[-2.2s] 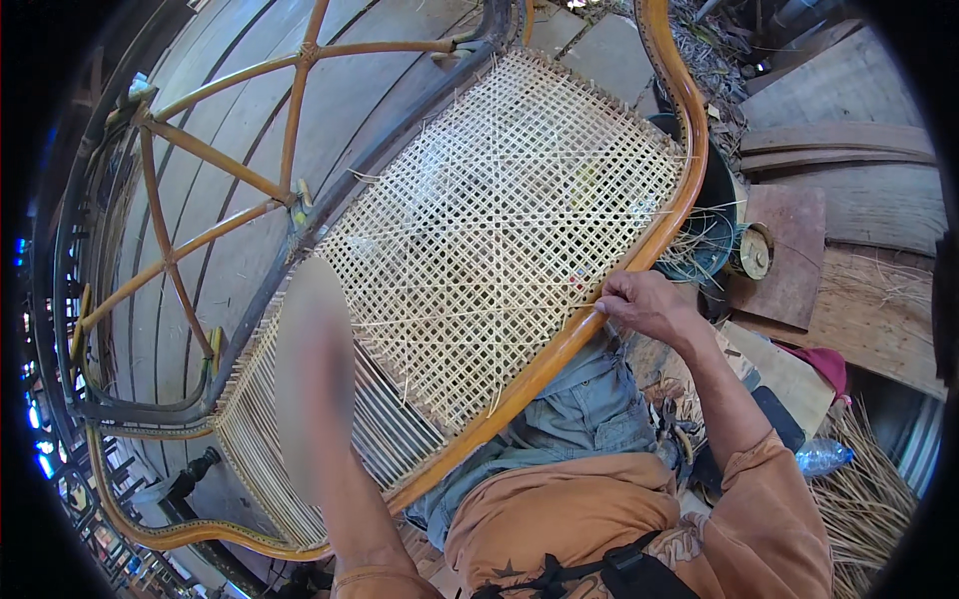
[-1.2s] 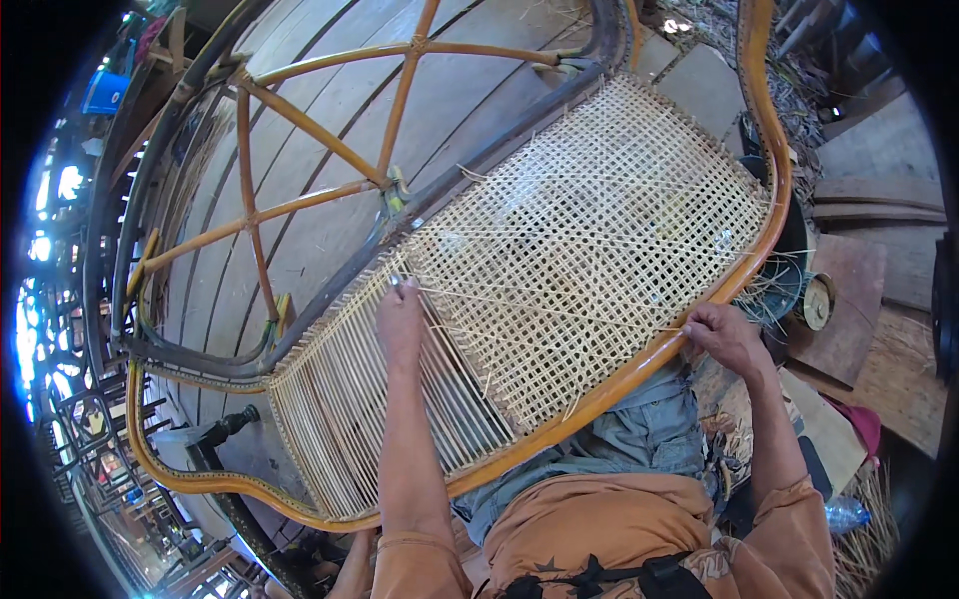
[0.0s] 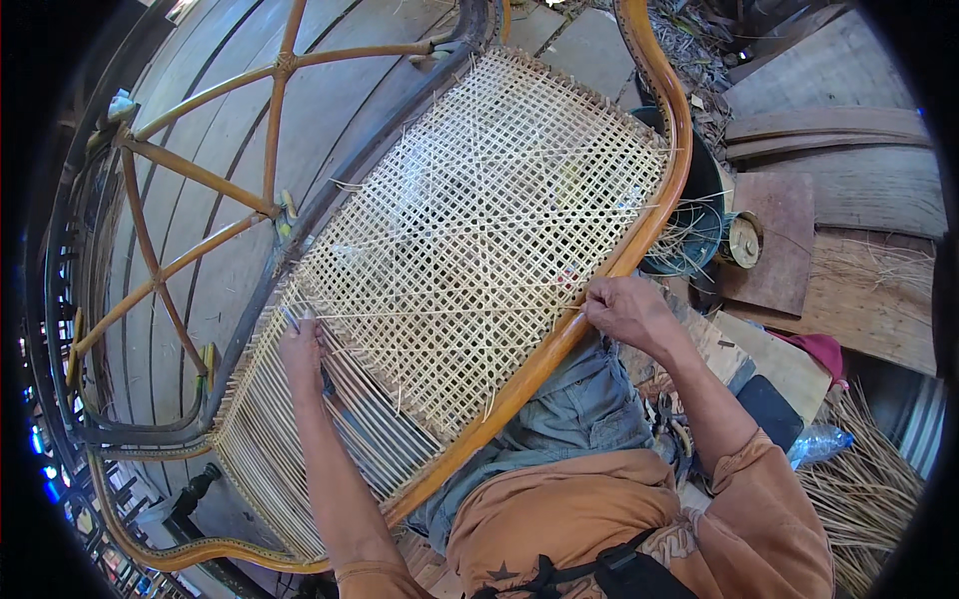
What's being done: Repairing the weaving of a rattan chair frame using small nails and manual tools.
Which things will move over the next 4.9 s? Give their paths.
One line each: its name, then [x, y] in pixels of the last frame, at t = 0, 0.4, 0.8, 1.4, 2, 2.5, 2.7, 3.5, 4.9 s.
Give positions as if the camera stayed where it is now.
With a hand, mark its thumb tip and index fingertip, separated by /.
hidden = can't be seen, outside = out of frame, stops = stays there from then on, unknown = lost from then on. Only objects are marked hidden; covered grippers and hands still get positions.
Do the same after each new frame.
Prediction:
small knife with black wrapped handle: [294, 326] [292, 325] [290, 328] [280, 335] [292, 319] [281, 325] [287, 320] [505, 378] [473, 276]
long thin rattan strand: [450, 313] [450, 311] [449, 313] [437, 314] [446, 314] [442, 308] [445, 311] [569, 352] [666, 301]
left hand: [308, 314]/[317, 325] [307, 317]/[316, 325] [304, 318]/[311, 328] [294, 319]/[300, 330] [305, 306]/[312, 312] [295, 313]/[301, 317] [294, 309]/[294, 322] [554, 352]/[547, 343] [543, 288]/[538, 290]
right hand: [593, 303]/[600, 306] [592, 303]/[598, 304] [592, 304]/[599, 304] [592, 304]/[600, 302] [602, 300]/[607, 300] [591, 299]/[595, 299] [591, 301]/[596, 300] [583, 359]/[575, 342] [581, 310]/[592, 318]

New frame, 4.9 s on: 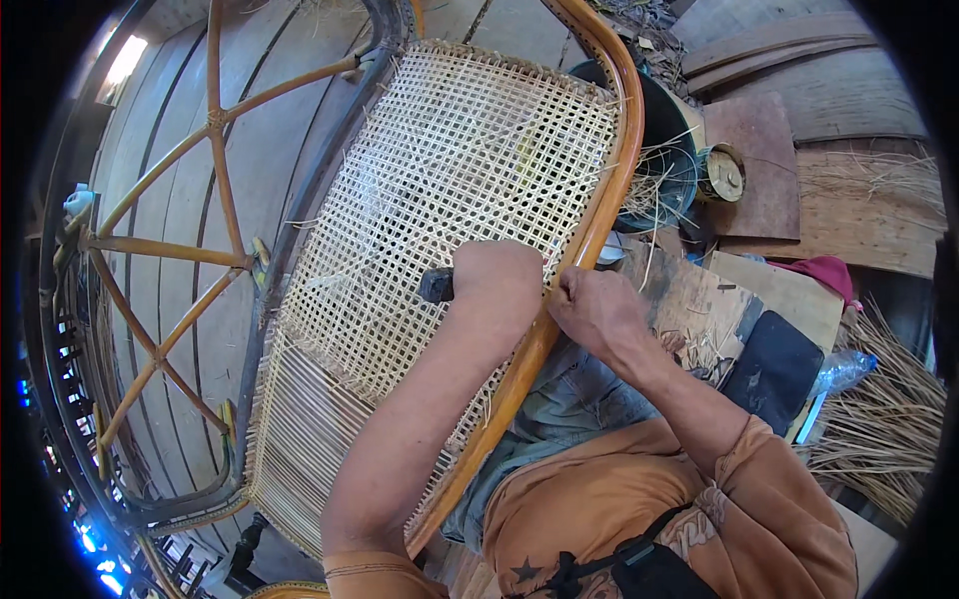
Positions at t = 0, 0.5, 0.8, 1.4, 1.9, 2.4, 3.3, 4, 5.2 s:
small knife with black wrapped handle: [441, 285] [433, 270] [431, 268] [367, 321] [430, 274] [435, 259] [358, 295] [321, 324] [399, 307]
long thin rattan strand: [647, 264] [647, 271] [654, 278] [513, 296] [644, 271] [634, 279] [503, 289] [488, 294] [619, 266]
left hand: [514, 280]/[511, 282] [510, 274]/[503, 280] [514, 276]/[502, 280] [487, 299]/[453, 313] [502, 282]/[498, 287] [509, 280]/[506, 283] [466, 287]/[434, 291] [432, 298]/[400, 310] [487, 296]/[468, 303]
right hand: [559, 293]/[574, 298] [560, 295]/[572, 306] [553, 288]/[565, 296] [525, 300]/[540, 302] [548, 299]/[561, 301] [545, 310]/[554, 312] [552, 295]/[544, 282] [571, 292]/[582, 291] [536, 298]/[551, 300]

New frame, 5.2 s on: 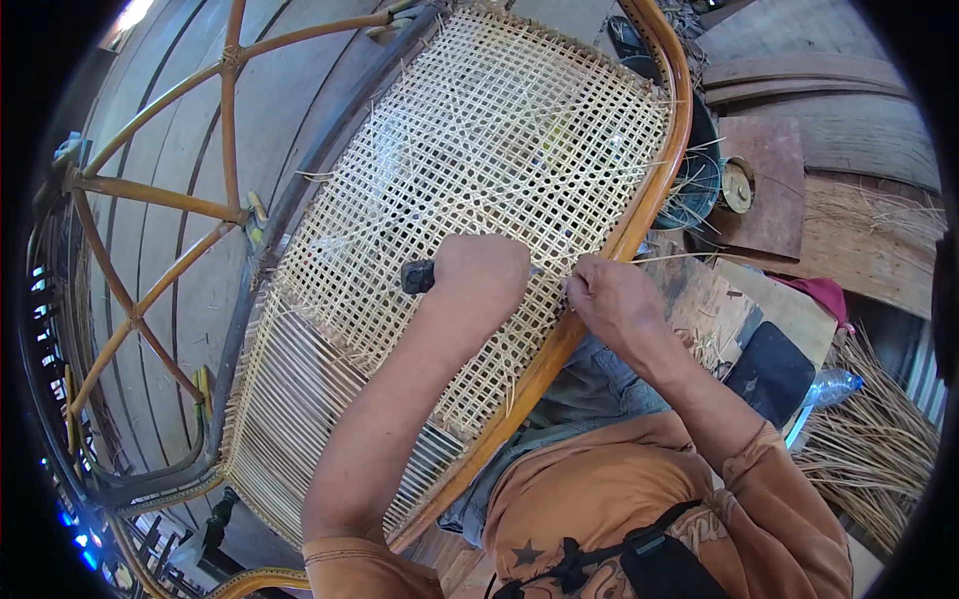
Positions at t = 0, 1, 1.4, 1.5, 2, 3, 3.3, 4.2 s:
small knife with black wrapped handle: [421, 276] [358, 276] [304, 316] [356, 295] [440, 244] [424, 250] [366, 275] [247, 379]
long thin rattan strand: [659, 259] [521, 270] [487, 278] [645, 256] [650, 256] [648, 255] [518, 275] [511, 294]
left hand: [520, 274]/[497, 278] [472, 269]/[440, 275] [460, 281]/[426, 287] [484, 277]/[452, 284] [514, 266]/[510, 270] [522, 272]/[501, 267] [486, 273]/[450, 276] [347, 325]/[318, 339]
right hand: [574, 281]/[586, 285] [573, 277]/[568, 271] [518, 276]/[531, 274] [543, 282]/[554, 287] [561, 294]/[572, 295] [555, 289]/[564, 291] [552, 281]/[557, 273] [387, 323]/[385, 324]

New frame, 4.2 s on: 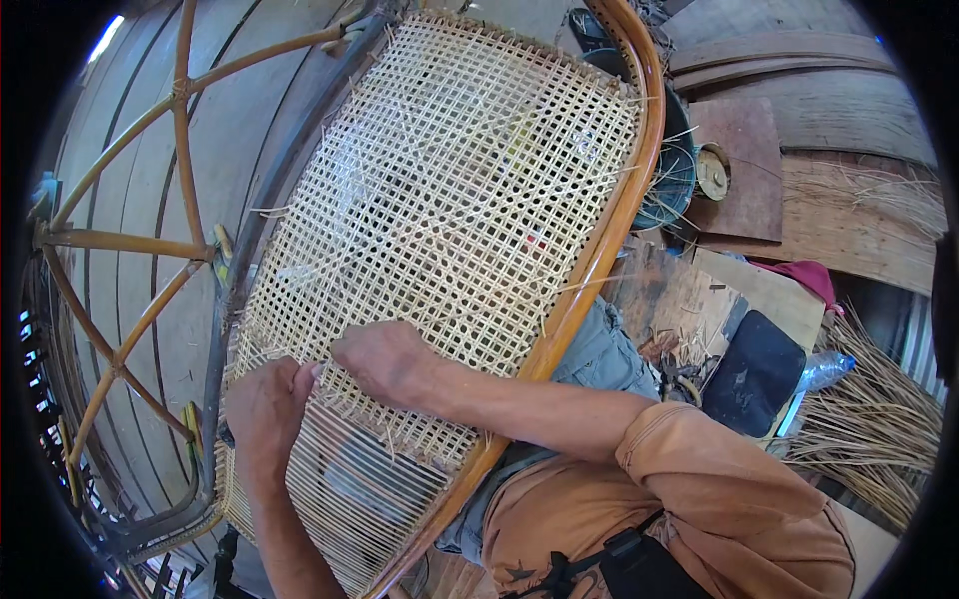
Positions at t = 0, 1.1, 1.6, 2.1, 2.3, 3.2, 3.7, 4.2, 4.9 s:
small knife with black wrapped handle: [228, 434] hidden [176, 407] [463, 321] [458, 322] [442, 317] [389, 323] [273, 359] [496, 314]
long thin rattan strand: [479, 319] [431, 343] [369, 346] [522, 303] [518, 316] [345, 340] [293, 359] [394, 348] [387, 338]
left hand: [317, 370]/[291, 386] [263, 392]/[245, 409] [194, 378]/[195, 383] [471, 327]/[453, 318] [475, 327]/[452, 326] [458, 322]/[437, 324] [390, 331]/[381, 328] [276, 366]/[268, 366] [511, 309]/[502, 303]
right hand: [357, 361]/[356, 363] [298, 390]/[297, 393] [529, 303]/[523, 279] [580, 291]/[583, 284] [580, 289]/[583, 284] [572, 290]/[580, 287] [586, 283]/[591, 279] [591, 277]/[595, 271] [581, 280]/[583, 274]

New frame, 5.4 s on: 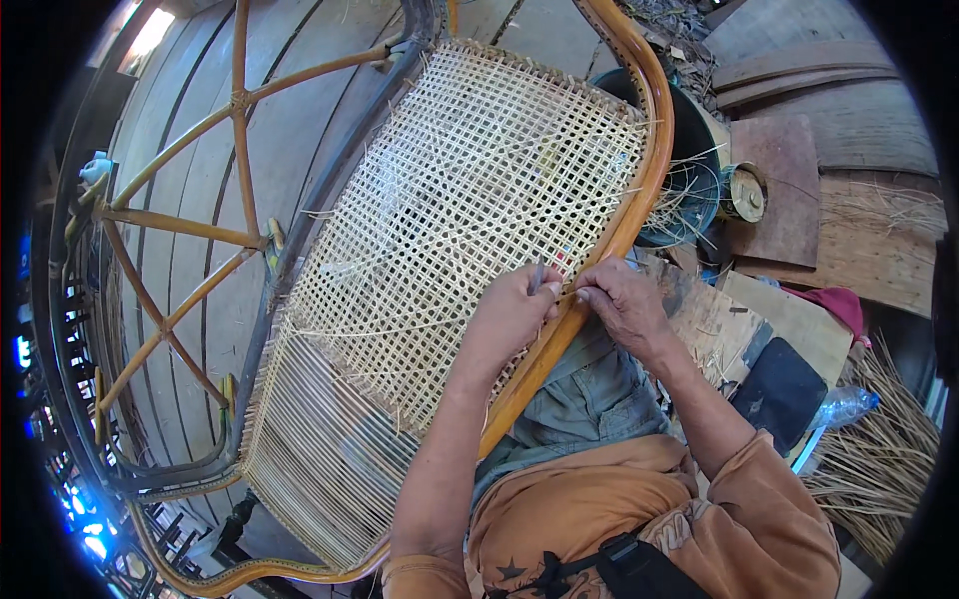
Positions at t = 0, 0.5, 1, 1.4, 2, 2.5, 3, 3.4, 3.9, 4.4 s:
small knife with black wrapped handle: [535, 280] [475, 360] [454, 292] [500, 300] [501, 296] [508, 294] [529, 285] [539, 288] [522, 299] [481, 310]
long thin rattan strand: [420, 326] [403, 331] [387, 334] [410, 328] [412, 328] [410, 328] [415, 327] [420, 326] [425, 328] [404, 330]
left hand: [559, 289]/[561, 290] [515, 281]/[516, 287] [478, 287]/[479, 294] [517, 299]/[515, 310] [515, 297]/[513, 306] [526, 293]/[526, 303] [552, 294]/[553, 297] [556, 303]/[551, 314] [547, 304]/[547, 309] [501, 311]/[500, 320]

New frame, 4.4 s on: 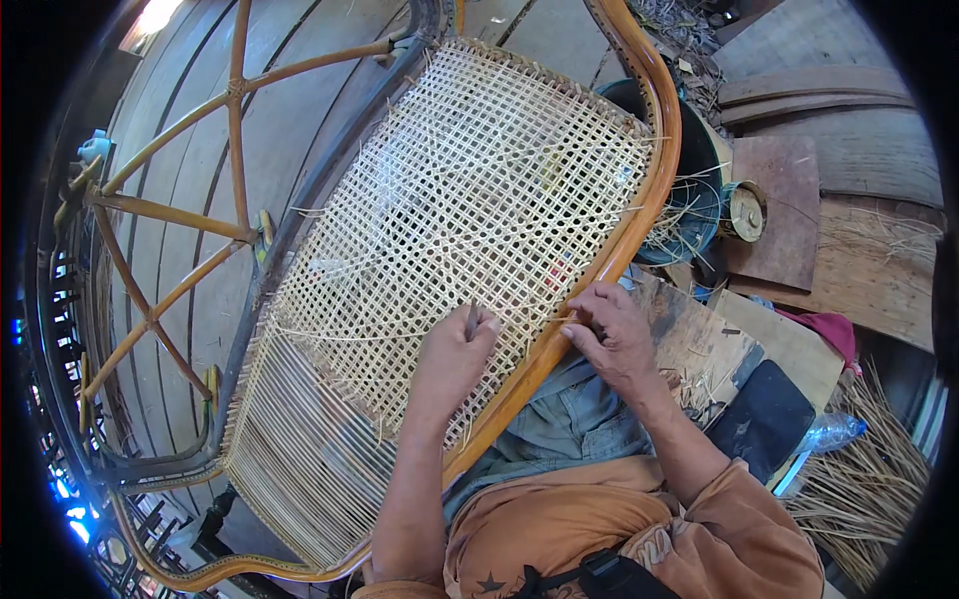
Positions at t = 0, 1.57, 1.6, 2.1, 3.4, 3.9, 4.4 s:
small knife with black wrapped handle: [472, 320] [472, 314] [477, 310] [540, 304] [451, 309] [459, 322] [458, 317]
long thin rattan strand: [393, 337] [389, 335] [388, 335] [407, 335] [352, 338] hidden hidden
left hand: [493, 323]/[492, 331] [484, 313]/[482, 321] [489, 312]/[487, 319] [553, 321]/[549, 329] [472, 317]/[455, 307] [456, 337]/[443, 329] [461, 333]/[447, 338]
right hand: [575, 324]/[576, 308] [578, 322]/[584, 317] [578, 322]/[584, 316] [581, 324]/[584, 314] [586, 323]/[588, 311] [560, 320]/[557, 310] [566, 320]/[565, 307]

